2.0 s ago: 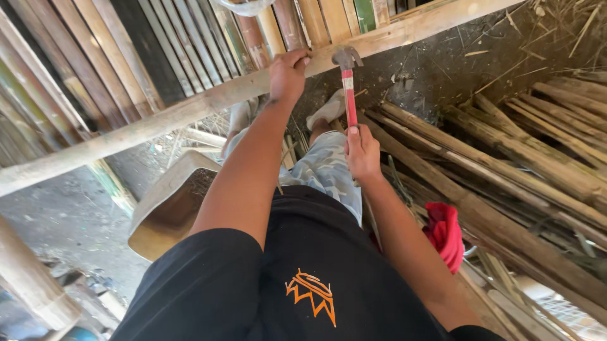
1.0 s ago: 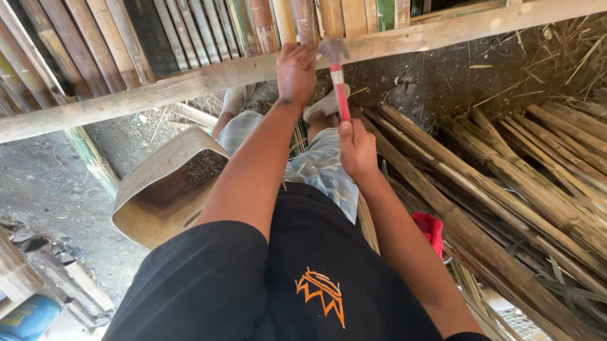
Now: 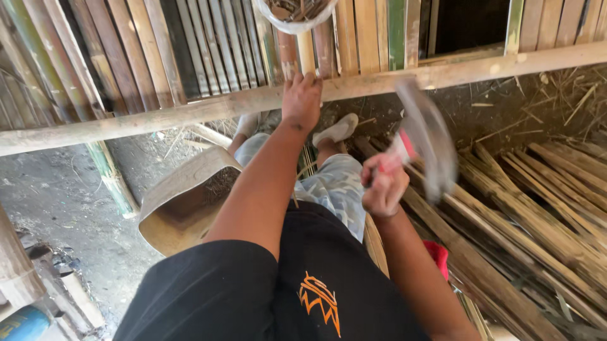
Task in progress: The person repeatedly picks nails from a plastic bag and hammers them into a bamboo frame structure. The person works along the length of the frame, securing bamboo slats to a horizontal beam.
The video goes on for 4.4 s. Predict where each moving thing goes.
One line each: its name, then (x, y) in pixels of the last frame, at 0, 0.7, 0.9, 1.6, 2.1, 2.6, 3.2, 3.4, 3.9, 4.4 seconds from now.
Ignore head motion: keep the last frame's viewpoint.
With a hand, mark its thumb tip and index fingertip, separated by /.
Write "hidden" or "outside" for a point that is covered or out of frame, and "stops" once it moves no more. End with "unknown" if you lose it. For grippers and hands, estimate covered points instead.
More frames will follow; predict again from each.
claw hammer with red handle: (403, 150) (367, 113) (408, 207) (381, 122) (391, 133) (382, 126) (376, 119) (392, 125) (385, 117) (360, 110)
clear plastic tub of nails: (296, 9) (296, 9) (296, 9) (296, 9) (296, 9) (296, 9) (296, 9) (296, 9) (296, 9) outside
left hand: (315, 96)/(319, 81) (320, 107)/(321, 83) (319, 106)/(321, 83) (319, 107)/(320, 84) (318, 110)/(321, 87) (335, 102)/(326, 76) (316, 82)/(319, 78) (322, 90)/(324, 82) (338, 97)/(325, 78) (321, 43)/(320, 50)
right hand: (384, 174)/(370, 173) (365, 143)/(365, 149) (384, 197)/(378, 179) (377, 155)/(368, 155) (384, 162)/(373, 155) (379, 152)/(370, 163) (372, 145)/(369, 154) (387, 151)/(374, 157) (382, 143)/(373, 154) (354, 140)/(343, 154)

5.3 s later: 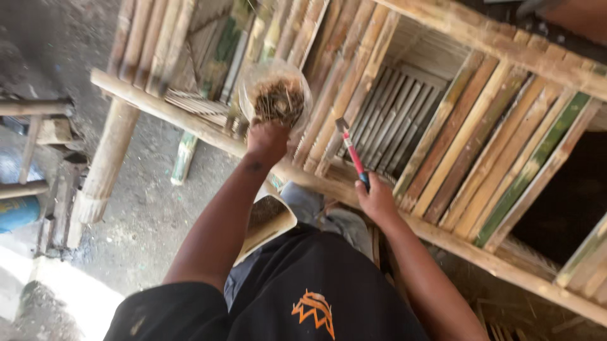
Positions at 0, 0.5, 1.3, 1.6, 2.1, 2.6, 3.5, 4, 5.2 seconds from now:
claw hammer with red handle: (353, 154) (320, 134) (302, 151) (301, 153) (303, 157) (303, 156) (302, 158) (302, 157) (312, 172)
clear plastic tub of nails: (275, 99) (267, 82) (258, 72) stops
left hand: (283, 140)/(284, 139) (257, 123)/(257, 124) (279, 67)/(289, 66) (281, 77)/(289, 75) (279, 76)/(291, 74) (274, 71)/(283, 75) (280, 71)/(284, 73) (279, 74)/(289, 75) (251, 86)/(255, 81)
right hand: (357, 185)/(365, 181) (320, 161)/(328, 161) (278, 176)/(290, 175) (277, 176)/(291, 175) (281, 182)/(296, 179) (281, 182)/(297, 179) (281, 181)/(297, 179) (280, 179)/(294, 177) (285, 194)/(292, 194)

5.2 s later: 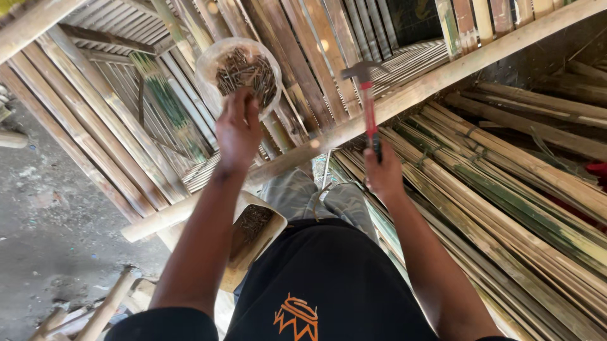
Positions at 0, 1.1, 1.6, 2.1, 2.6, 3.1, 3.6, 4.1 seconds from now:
claw hammer with red handle: (369, 109) (410, 157) (421, 171) (418, 164) (395, 152) (399, 142) (440, 184) (381, 145)
left hand: (252, 98)/(251, 90) (367, 113)/(373, 109) (367, 114)/(375, 107) (353, 106)/(357, 97) (342, 108)/(337, 92) (340, 106)/(334, 89) (342, 108)/(337, 93) (329, 118)/(328, 107)
right hand: (369, 151)/(372, 145) (405, 200)/(398, 198) (408, 211)/(399, 207) (410, 206)/(404, 207) (398, 191)/(394, 196) (392, 178)/(393, 183) (421, 223)/(408, 218) (382, 186)/(375, 196)

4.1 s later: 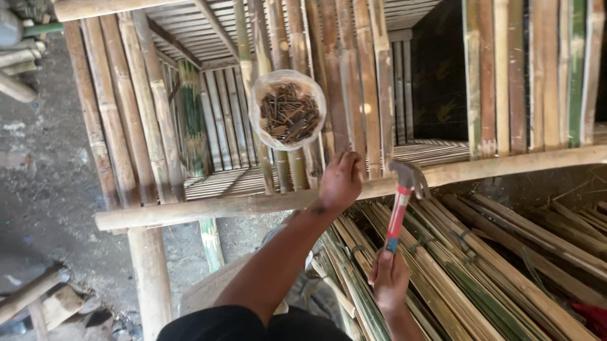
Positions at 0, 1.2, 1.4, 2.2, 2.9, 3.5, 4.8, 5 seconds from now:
claw hammer with red handle: (398, 210) (344, 190) (346, 191) (408, 244) (404, 236) (425, 227) (403, 218) outside
left hand: (356, 168)/(357, 158) (294, 118)/(296, 114) (292, 116)/(298, 110) (390, 178)/(393, 174) (387, 181)/(396, 178) (388, 181)/(396, 180) (372, 197)/(377, 156) (371, 197)/(376, 156)
right hand: (390, 252)/(378, 261) (346, 228)/(350, 239) (348, 230)/(351, 240) (396, 282)/(387, 289) (396, 273)/(390, 280) (411, 268)/(402, 274) (395, 256)/(391, 261) (443, 329)/(434, 302)

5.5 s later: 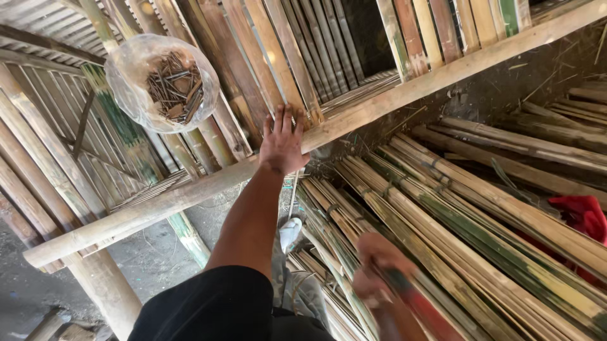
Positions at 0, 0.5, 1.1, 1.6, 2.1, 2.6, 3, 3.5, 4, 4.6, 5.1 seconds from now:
claw hammer with red handle: (427, 313) (363, 184) (357, 170) (402, 169) (352, 166) (324, 194) (264, 166) stops
left hand: (307, 154)/(298, 107) (308, 156)/(300, 107) (307, 157)/(299, 110) (309, 163)/(300, 115) (310, 158)/(301, 110) (283, 166)/(283, 145) (193, 143)/(196, 133) (198, 126)/(201, 119) (210, 93)/(168, 82) (195, 98)/(179, 98) (195, 86)/(202, 82)
right hand: (376, 267)/(362, 248) (348, 215)/(346, 211) (355, 211)/(345, 216) (377, 212)/(365, 210) (350, 214)/(345, 219) (307, 215)/(309, 218) (252, 196)/(255, 208) (254, 200)/(260, 211) (251, 199)/(258, 211) (252, 201)/(260, 209) (255, 197)/(263, 206)

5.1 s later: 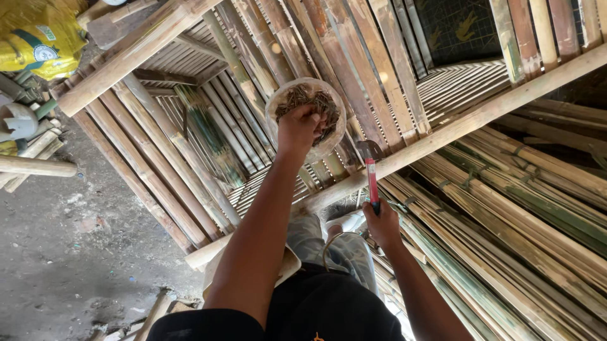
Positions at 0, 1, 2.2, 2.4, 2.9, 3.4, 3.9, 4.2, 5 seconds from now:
claw hammer with red handle: (372, 178) (373, 178) (369, 249) (369, 252) (358, 236) (364, 226) (362, 236) (358, 236) (427, 335)
left hand: (318, 114)/(319, 107) (315, 111)/(317, 101) (317, 192)/(318, 187) (317, 190)/(320, 187) (312, 186)/(322, 187) (305, 189)/(308, 181) (286, 198)/(281, 199) (284, 203)/(281, 201) (283, 207)/(280, 202)
right hand: (365, 204)/(370, 211) (368, 204)/(373, 209) (378, 284)/(373, 283) (377, 295)/(372, 288) (363, 280)/(361, 280) (372, 264)/(369, 271) (373, 268)/(370, 275) (365, 271)/(363, 274) (378, 322)/(370, 307)

